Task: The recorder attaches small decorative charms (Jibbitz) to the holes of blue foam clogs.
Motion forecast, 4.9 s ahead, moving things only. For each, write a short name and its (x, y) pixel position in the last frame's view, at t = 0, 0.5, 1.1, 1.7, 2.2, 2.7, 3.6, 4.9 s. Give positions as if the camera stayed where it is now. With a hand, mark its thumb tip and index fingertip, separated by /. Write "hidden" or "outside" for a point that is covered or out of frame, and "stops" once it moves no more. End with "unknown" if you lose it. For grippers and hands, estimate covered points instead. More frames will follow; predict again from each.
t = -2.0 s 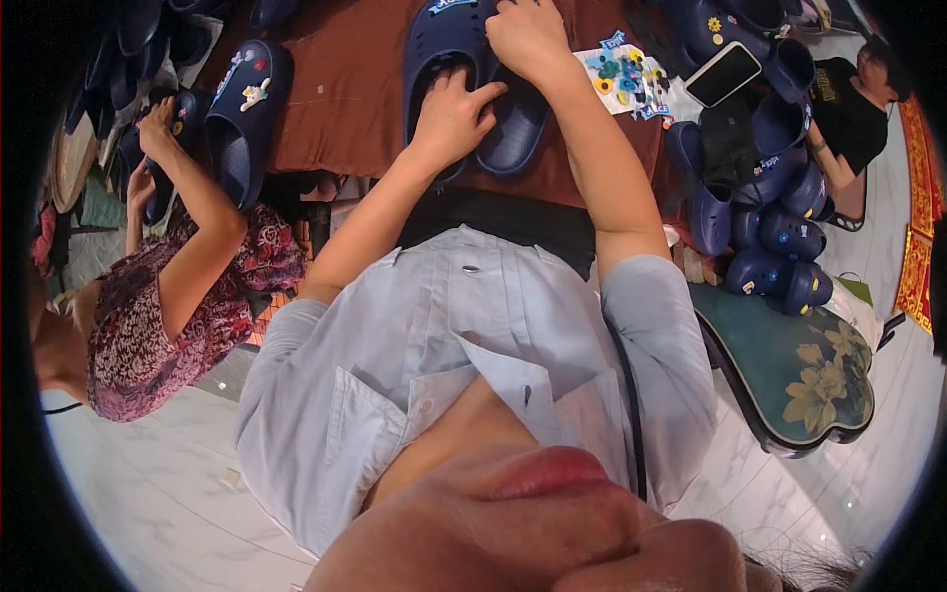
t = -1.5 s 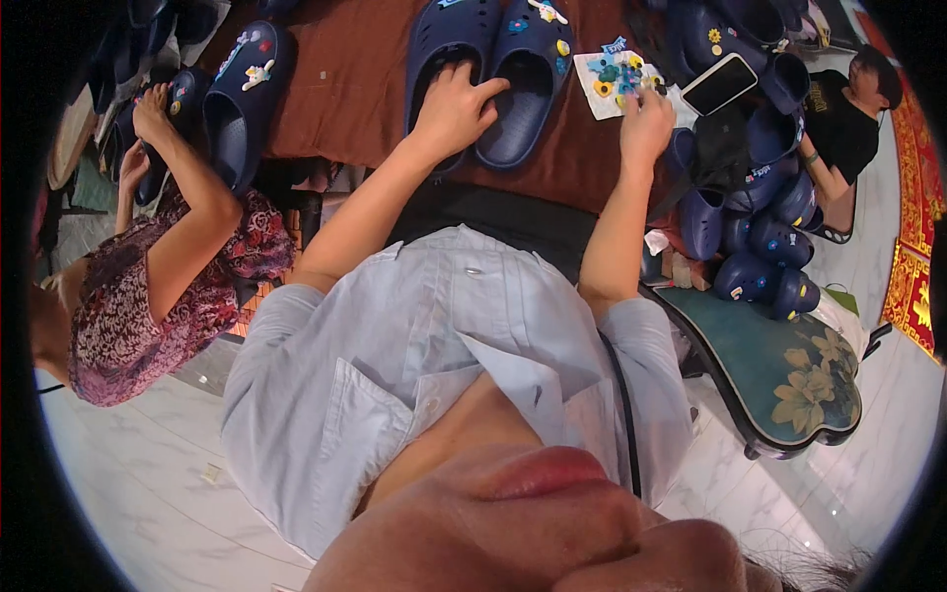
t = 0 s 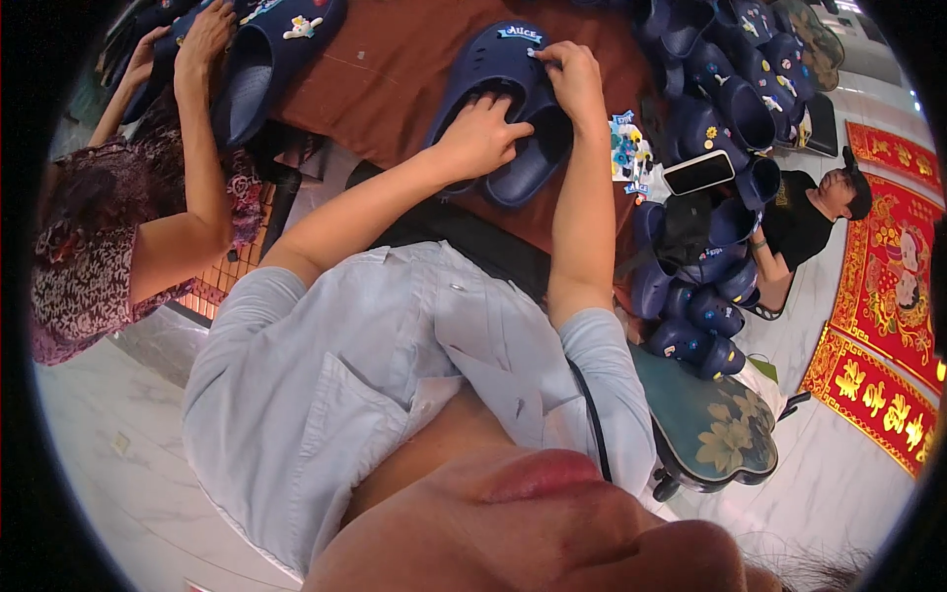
small red-pink charm: hidden hidden hidden (613, 166) (537, 70) (533, 72) (533, 72) (538, 85)
left hand: (510, 147)/(532, 129) (507, 144)/(530, 128) (503, 137)/(525, 122) (496, 140)/(521, 118) (527, 101)/(515, 89) (526, 103)/(518, 87) (527, 106)/(512, 95) (484, 114)/(495, 95)
right hand: (549, 66)/(541, 56) (545, 66)/(536, 58) (642, 192)/(649, 185) (605, 165)/(622, 166) (537, 72)/(539, 59) (535, 76)/(538, 69) (535, 79)/(537, 81) (607, 165)/(616, 164)

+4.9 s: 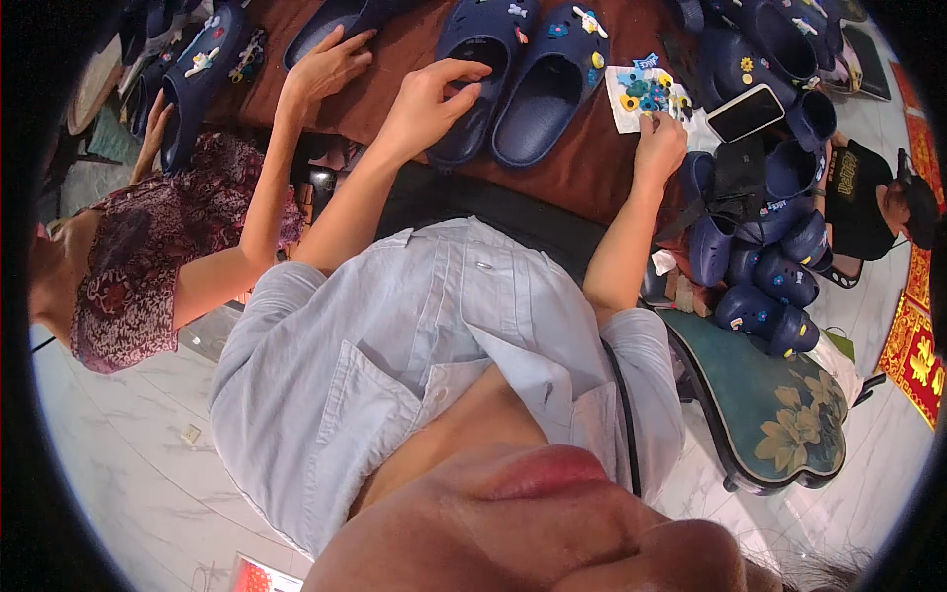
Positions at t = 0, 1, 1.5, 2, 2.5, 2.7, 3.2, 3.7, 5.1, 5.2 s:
small yellow charm: (647, 114) (433, 26) (456, 36) (459, 35) (456, 42) (458, 42) (449, 33) (445, 32) hidden hidden
left hand: (479, 89)/(487, 67) (438, 35)/(431, 30) (455, 41)/(451, 28) (456, 43)/(456, 32) (449, 53)/(459, 38) (443, 54)/(461, 40) (429, 51)/(441, 31) (419, 54)/(443, 30) (379, 70)/(374, 55) (380, 70)/(376, 55)
right hand: (644, 119)/(654, 116) (537, 93)/(546, 75) (510, 115)/(513, 93) (511, 118)/(513, 94) (503, 120)/(502, 96) (503, 119)/(502, 95) (516, 122)/(519, 100) (684, 117)/(689, 109) (578, 68)/(590, 54) (571, 65)/(585, 49)

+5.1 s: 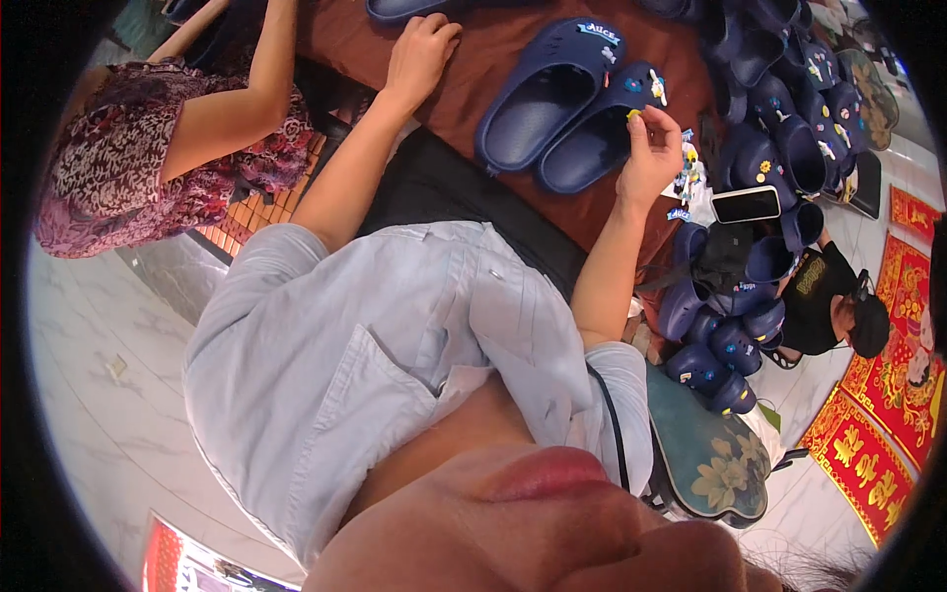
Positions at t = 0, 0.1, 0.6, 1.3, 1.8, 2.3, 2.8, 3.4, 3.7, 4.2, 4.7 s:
yellow flower charm with dark center: (633, 114) (633, 108) (596, 90) (540, 20) (553, 35) (557, 35) (489, 46) (513, 36) (627, 180) (634, 184) (640, 188)
tiny light blue charm: hidden hidden hidden hidden hidden hidden hidden hidden hidden (677, 174) (592, 123)
left hand: (455, 40)/(459, 25) (455, 41)/(460, 26) (554, 71)/(559, 46) (533, 26)/(533, 17) (543, 39)/(553, 31) (541, 40)/(555, 35) (486, 56)/(488, 38) (512, 44)/(511, 33) (611, 179)/(621, 172) (644, 189)/(647, 180) (586, 130)/(595, 115)
right hand: (636, 116)/(651, 109) (633, 111)/(650, 104) (595, 98)/(614, 88) (567, 111)/(574, 99) (560, 110)/(568, 95) (560, 105)/(568, 89) (559, 104)/(567, 91) (663, 171)/(671, 166) (668, 170)/(678, 164) (669, 173)/(673, 175) (598, 127)/(595, 118)

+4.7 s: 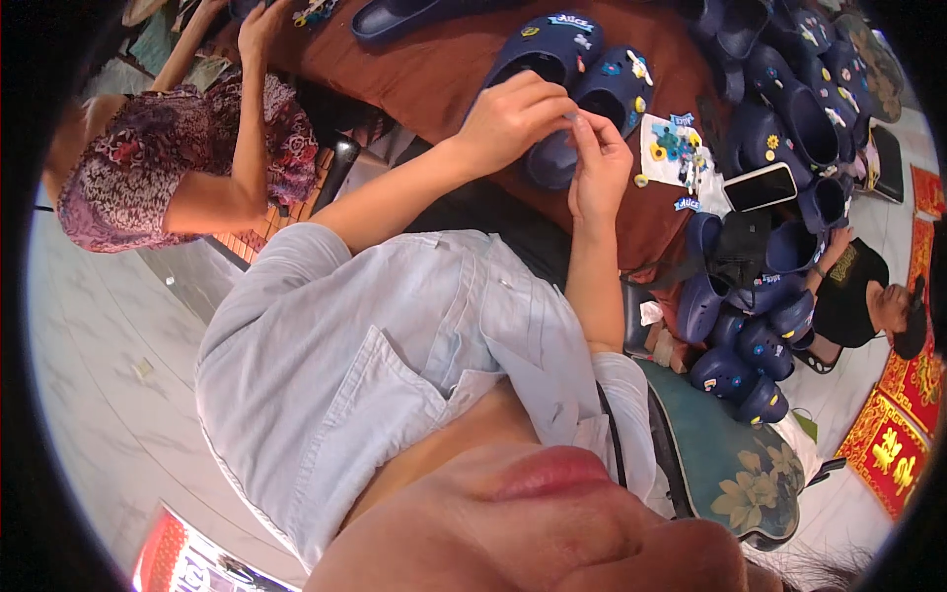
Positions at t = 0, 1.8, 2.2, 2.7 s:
tiny light blue charm: (571, 115) (527, 49) (529, 54) (523, 46)
left hand: (566, 123)/(570, 106) (525, 58)/(522, 47) (513, 74)/(527, 53) (508, 68)/(520, 47)
right hand: (579, 119)/(576, 111) (571, 131)/(577, 119) (568, 130)/(573, 122) (741, 162)/(773, 208)

